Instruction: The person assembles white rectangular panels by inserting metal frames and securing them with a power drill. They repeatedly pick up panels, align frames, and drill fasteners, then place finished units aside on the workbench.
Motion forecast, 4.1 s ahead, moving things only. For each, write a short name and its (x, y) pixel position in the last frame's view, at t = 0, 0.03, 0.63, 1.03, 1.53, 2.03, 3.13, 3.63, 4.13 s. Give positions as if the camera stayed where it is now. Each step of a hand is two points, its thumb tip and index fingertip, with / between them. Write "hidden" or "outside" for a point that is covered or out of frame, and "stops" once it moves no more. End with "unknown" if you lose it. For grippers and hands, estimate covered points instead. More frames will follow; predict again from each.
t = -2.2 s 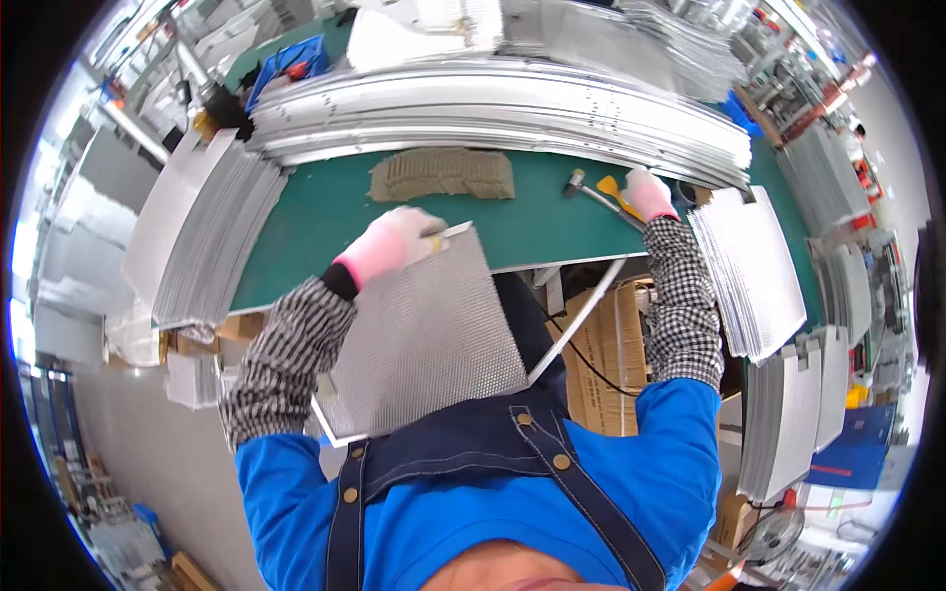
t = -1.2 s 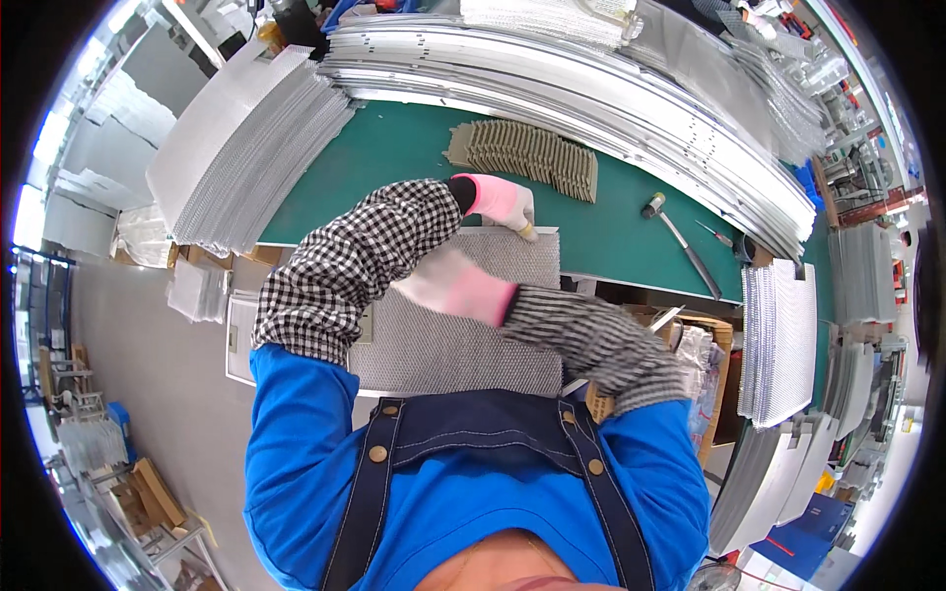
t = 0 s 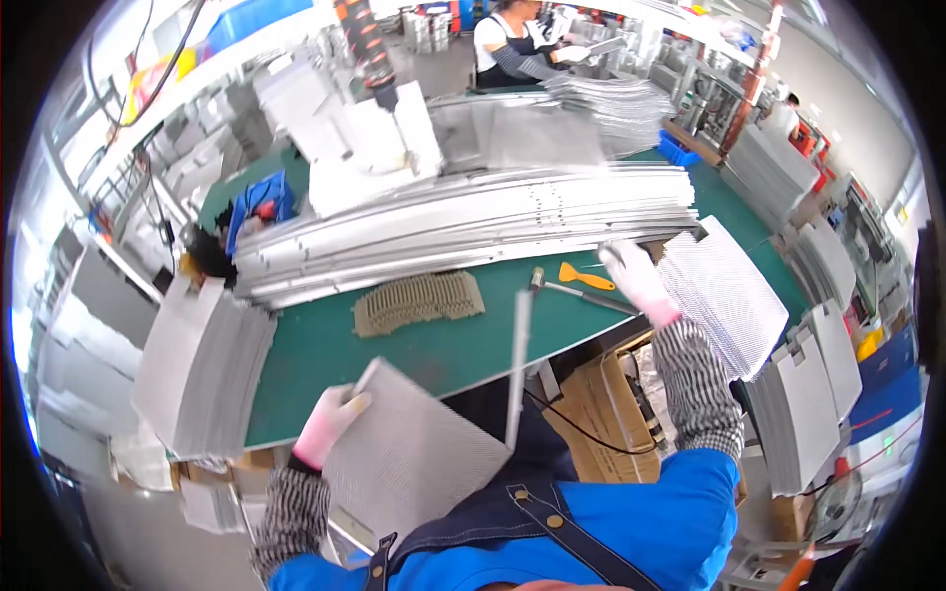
metal-framed mesh filter panel: (411, 451) (397, 458) (397, 338) (421, 328) (441, 402) (432, 401) (476, 398) (486, 394) (486, 409)
left hand: (373, 402)/(375, 403) (350, 406)/(354, 412) (256, 359)/(278, 368) (315, 344)/(333, 347) (338, 336)/(310, 286) (402, 322)/(390, 313) (408, 345)/(399, 327) (436, 321)/(400, 285) (428, 393)/(429, 373)
right hand: (592, 277)/(591, 270) (592, 286)/(593, 281) (500, 302)/(496, 261) (519, 289)/(507, 274) (430, 306)/(431, 302) (414, 315)/(414, 310) (452, 330)/(451, 322) (465, 330)/(460, 319) (491, 364)/(452, 358)

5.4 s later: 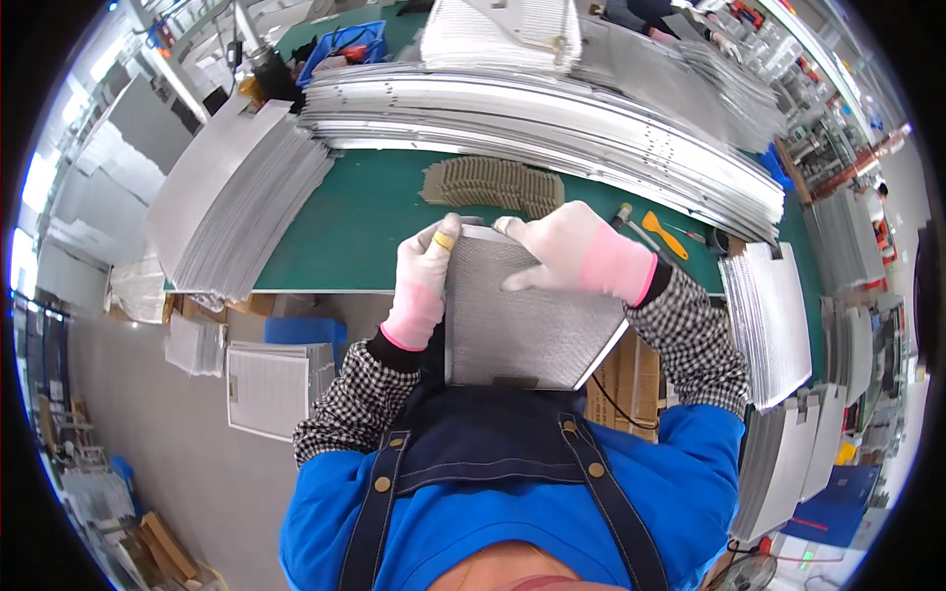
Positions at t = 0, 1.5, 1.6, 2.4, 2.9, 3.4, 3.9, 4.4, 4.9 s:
metal-framed mesh filter panel: (525, 313) (397, 190) (389, 188) (403, 191) (389, 184) (400, 179) (401, 175) (397, 174) (403, 213)
orange power drill with gray screw feeder: outside outside outside outside outside (503, 10) (639, 86) (686, 74) (666, 17)
small mallet with black handle: (645, 238) (579, 143) (597, 150) (634, 238) stops
left hand: (455, 215)/(475, 223) (542, 168)/(516, 152) (536, 167)/(509, 152) (553, 193)/(540, 178) (536, 169)/(527, 149) (551, 168)/(547, 137) (548, 178)/(537, 158) (555, 185)/(539, 171) (446, 229)/(387, 170)
right hand: (512, 276)/(504, 224) (573, 158)/(570, 137) (582, 158)/(582, 148) (624, 174)/(630, 147) outside outside outside outside outside

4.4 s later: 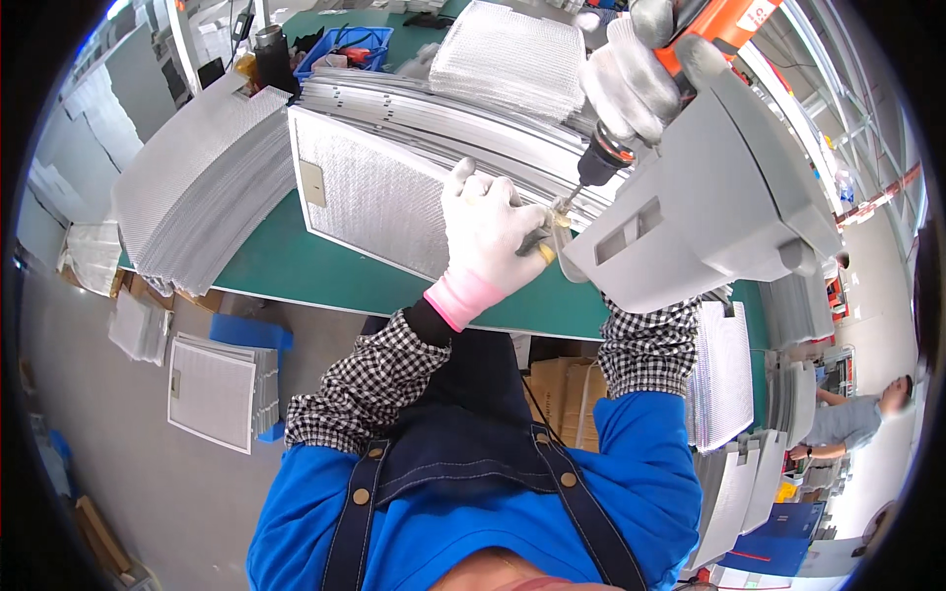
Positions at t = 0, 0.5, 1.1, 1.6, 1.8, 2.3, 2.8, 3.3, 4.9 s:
metal-framed mesh filter panel: (396, 199) (403, 244) (452, 309) (468, 322) (475, 324) (473, 324) (477, 326) (476, 328) (447, 355)
orange power drill with gray screw feeder: (702, 170) (693, 105) (544, 129) (482, 103) (492, 115) (502, 126) (498, 127) (521, 129) (590, 239)
left hand: (548, 239)/(537, 224) (439, 267)/(401, 201) (349, 210)/(361, 206) (467, 278)/(468, 248) (482, 290)/(485, 242) (486, 285)/(483, 252) (456, 277)/(484, 248) (491, 295)/(483, 261) (473, 316)/(464, 297)
right hand: (664, 41)/(630, 22) (750, 101)/(719, 70) (789, 36)/outside outside/(600, 18) (643, 6)/(608, 23) (648, 1)/(608, 27) (645, 20)/(605, 37) (675, 9)/(610, 18) (586, 111)/(549, 103)

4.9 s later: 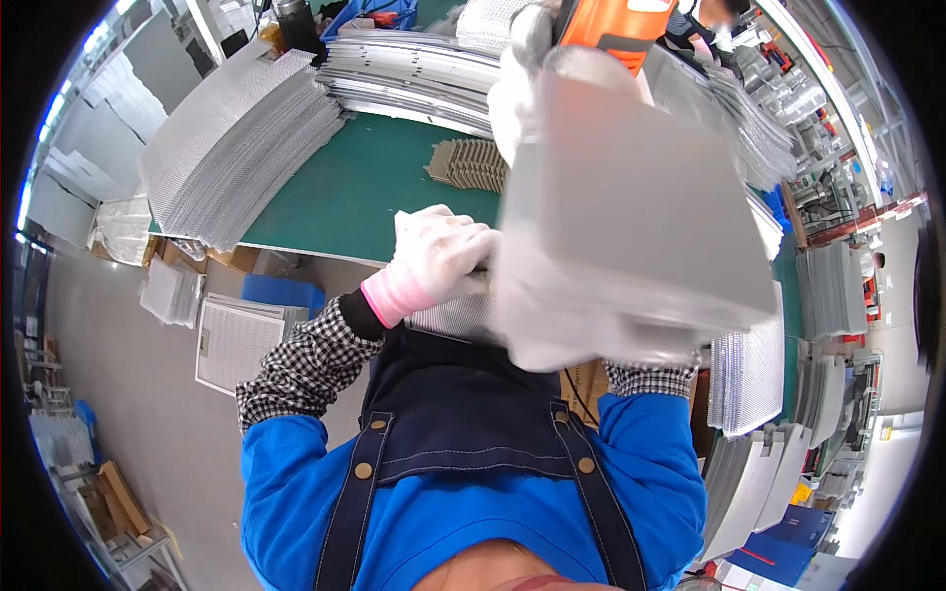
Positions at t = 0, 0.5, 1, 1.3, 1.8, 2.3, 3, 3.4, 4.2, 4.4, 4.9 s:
metal-framed mesh filter panel: (466, 313) (524, 258) (90, 232) (138, 340) (194, 352) (215, 339) stops
orange power drill with gray screw feeder: (628, 199) (655, 11) outside outside stops
notched silver mesh sheet: hidden hidden hidden (228, 114) (228, 114) (228, 114) (231, 101) (93, 85) (463, 233) (489, 248) (492, 253)
thin translucent mesh sheet: hidden hidden hidden hidden hidden hidden (696, 109) (712, 102) (666, 96) (705, 110) (723, 123)
left hand: (493, 273)/(484, 252) (391, 288)/(392, 280) (104, 368)/(106, 357) (179, 404)/(190, 411) (260, 386)/(269, 399) (230, 348)/(218, 372) (292, 26)/(286, 11) unknown
right hand: (612, 51)/(568, 41) outside (729, 185)/(739, 186) (779, 158)/(774, 152) (810, 198)/(814, 175) (777, 165)/(780, 166) (711, 158)/(733, 158) (780, 144)/(778, 137) (717, 152)/(750, 148) (764, 144)/(754, 137) (767, 194)/(764, 185)

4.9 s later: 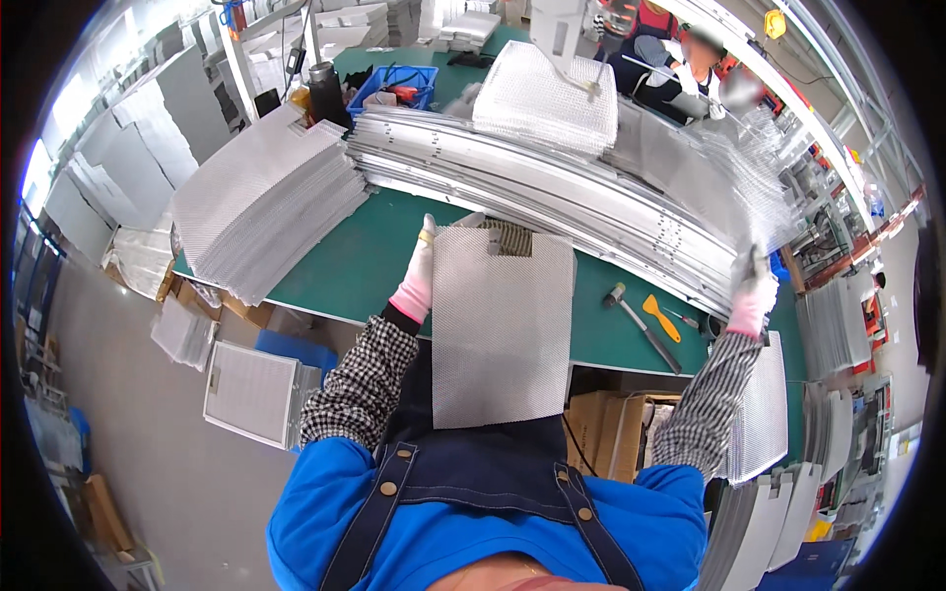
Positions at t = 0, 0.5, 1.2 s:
thin translucent mesh sheet: (709, 189) (507, 342) (504, 349)
left hand: (425, 211)/(480, 217) (434, 218)/(483, 228) (435, 226)/(480, 231)
right hand: (753, 250)/(750, 242) (577, 332)/(570, 319) (581, 344)/(578, 336)

